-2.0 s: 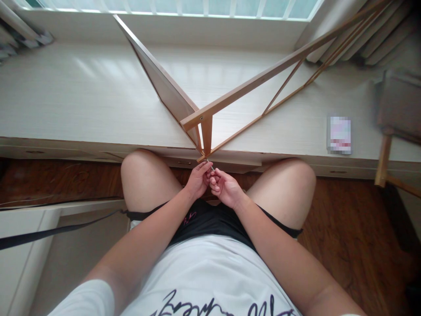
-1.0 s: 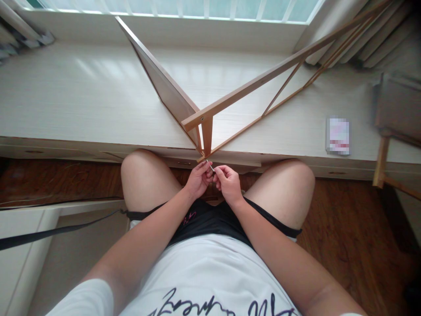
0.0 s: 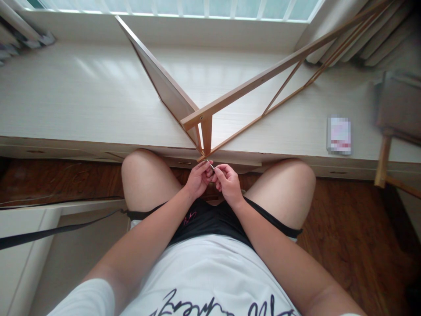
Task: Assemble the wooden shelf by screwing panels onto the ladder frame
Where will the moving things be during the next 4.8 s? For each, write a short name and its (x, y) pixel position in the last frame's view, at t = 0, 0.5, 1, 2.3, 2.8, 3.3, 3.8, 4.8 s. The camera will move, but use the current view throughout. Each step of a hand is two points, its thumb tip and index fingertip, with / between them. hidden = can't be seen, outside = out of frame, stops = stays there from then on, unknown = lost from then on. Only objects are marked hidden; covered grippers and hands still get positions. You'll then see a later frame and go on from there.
right hand: (217, 169)/(216, 171) (217, 168)/(215, 171) (216, 171)/(214, 176) (216, 172)/(213, 174) (216, 172)/(213, 173) (216, 169)/(215, 170) (214, 172)/(208, 177) (216, 169)/(213, 169)

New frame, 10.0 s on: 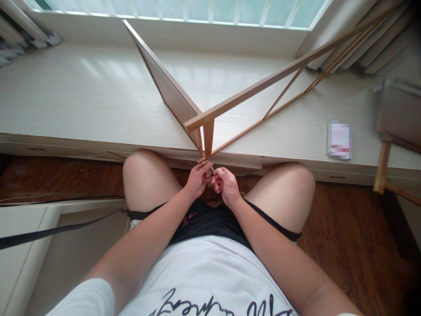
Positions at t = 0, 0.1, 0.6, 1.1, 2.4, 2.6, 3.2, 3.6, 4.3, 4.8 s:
right hand: (219, 170)/(216, 174) (218, 170)/(217, 173) (212, 175)/(215, 174) (218, 169)/(215, 173) (213, 173)/(215, 173) (212, 174)/(215, 172) (219, 168)/(214, 174) (218, 170)/(213, 174) (215, 172)/(215, 173) (212, 175)/(214, 173)

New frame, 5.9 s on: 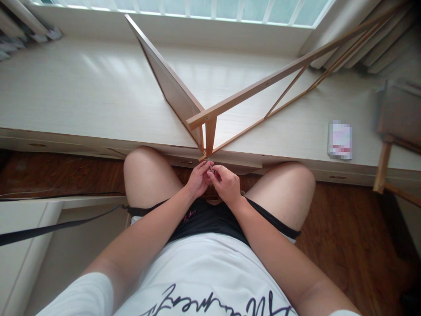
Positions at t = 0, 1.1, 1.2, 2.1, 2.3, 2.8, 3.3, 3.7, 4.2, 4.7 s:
right hand: (210, 174)/(210, 171) (212, 171)/(214, 168) (212, 171)/(214, 168) (213, 170)/(214, 168) (214, 170)/(214, 170) (215, 169)/(212, 171) (217, 166)/(212, 171) (217, 165)/(212, 171) (215, 166)/(211, 170) (219, 163)/(211, 170)

